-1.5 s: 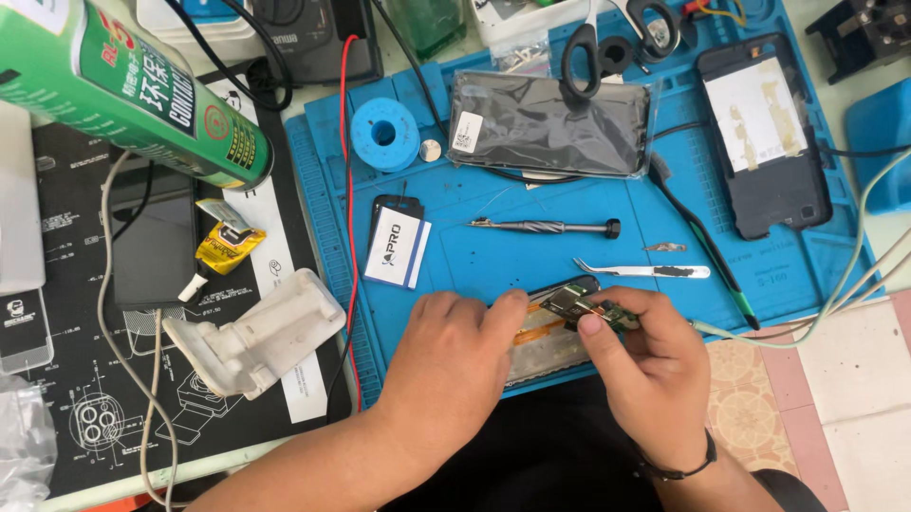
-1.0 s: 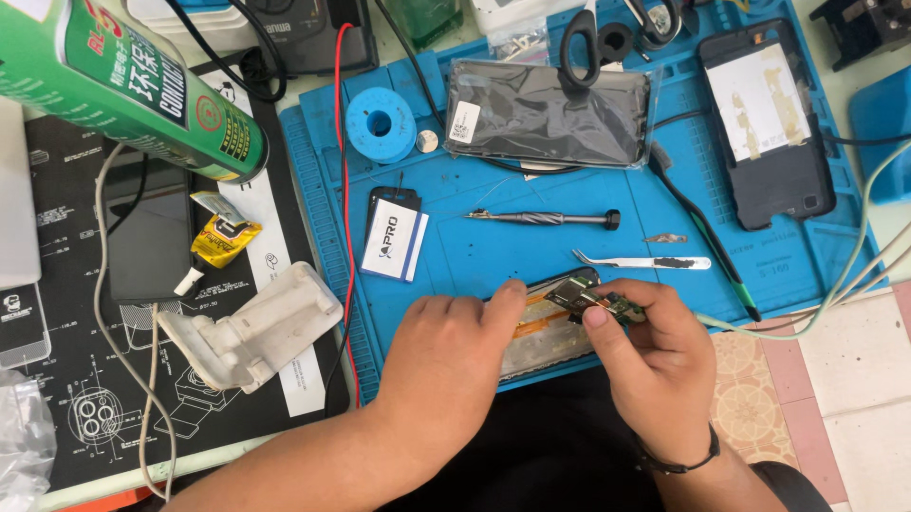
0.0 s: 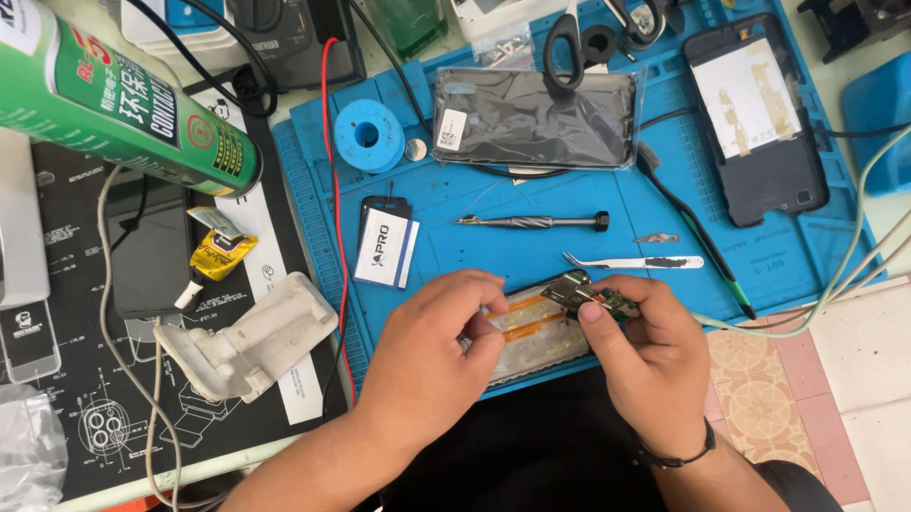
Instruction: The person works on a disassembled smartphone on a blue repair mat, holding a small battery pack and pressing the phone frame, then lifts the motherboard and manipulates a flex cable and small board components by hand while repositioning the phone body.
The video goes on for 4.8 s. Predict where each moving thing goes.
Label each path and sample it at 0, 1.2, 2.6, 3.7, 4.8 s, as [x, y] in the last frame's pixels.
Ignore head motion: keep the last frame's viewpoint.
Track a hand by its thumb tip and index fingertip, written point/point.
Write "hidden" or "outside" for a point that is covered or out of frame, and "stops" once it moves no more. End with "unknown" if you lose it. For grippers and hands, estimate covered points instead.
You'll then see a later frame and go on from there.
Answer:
green phone motherboard: [589, 297] [580, 290] [570, 283] [587, 311] [587, 316]
left hand: [491, 327]/[494, 307] [524, 317]/[492, 243] [548, 332]/[483, 230] [532, 319]/[430, 232] [534, 325]/[428, 232]
right hand: [589, 310]/[597, 287] [583, 301]/[597, 273] [572, 313]/[581, 297] [575, 329]/[590, 297] [571, 327]/[589, 298]

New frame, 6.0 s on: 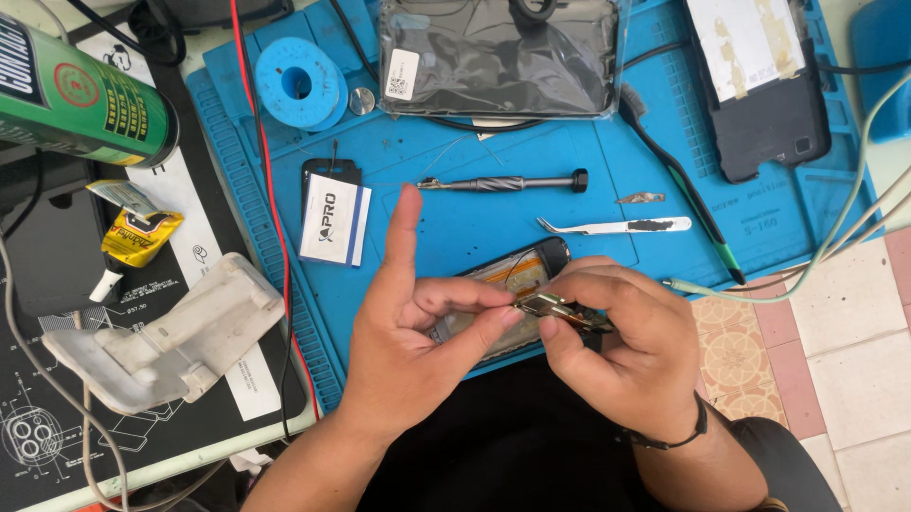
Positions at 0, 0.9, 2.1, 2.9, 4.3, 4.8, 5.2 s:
green phone motherboard: [564, 310] [564, 313] [568, 316] [563, 324] [561, 333] [562, 325] [560, 324]
left hand: [506, 320]/[403, 195] [506, 330]/[419, 203] [510, 332]/[401, 209] [505, 334]/[413, 209] [507, 345]/[458, 229] [504, 327]/[443, 220] [501, 327]/[437, 223]
right hand: [540, 318]/[558, 289] [544, 321]/[560, 292] [551, 324]/[572, 292] [543, 330]/[560, 299] [544, 336]/[559, 311] [545, 332]/[564, 302] [543, 329]/[562, 300]

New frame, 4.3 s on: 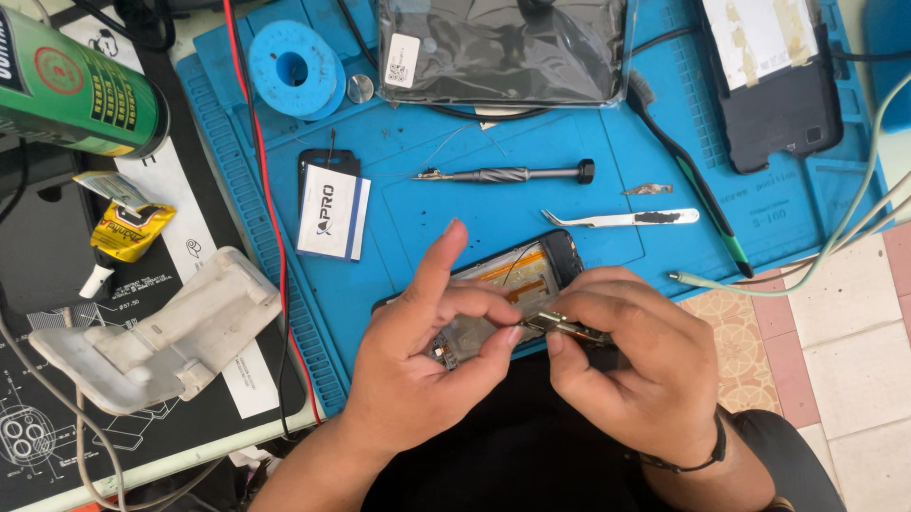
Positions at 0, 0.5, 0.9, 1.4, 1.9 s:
green phone motherboard: [568, 329] [570, 320] [567, 319] [583, 287] [437, 334]
left hand: [512, 341]/[463, 223] [510, 323]/[447, 214] [506, 322]/[442, 216] [453, 323]/[392, 238] [428, 344]/[420, 286]
right hand: [550, 331]/[566, 306] [551, 327]/[570, 298] [549, 325]/[568, 295] [555, 294]/[581, 267] [441, 396]/[441, 310]

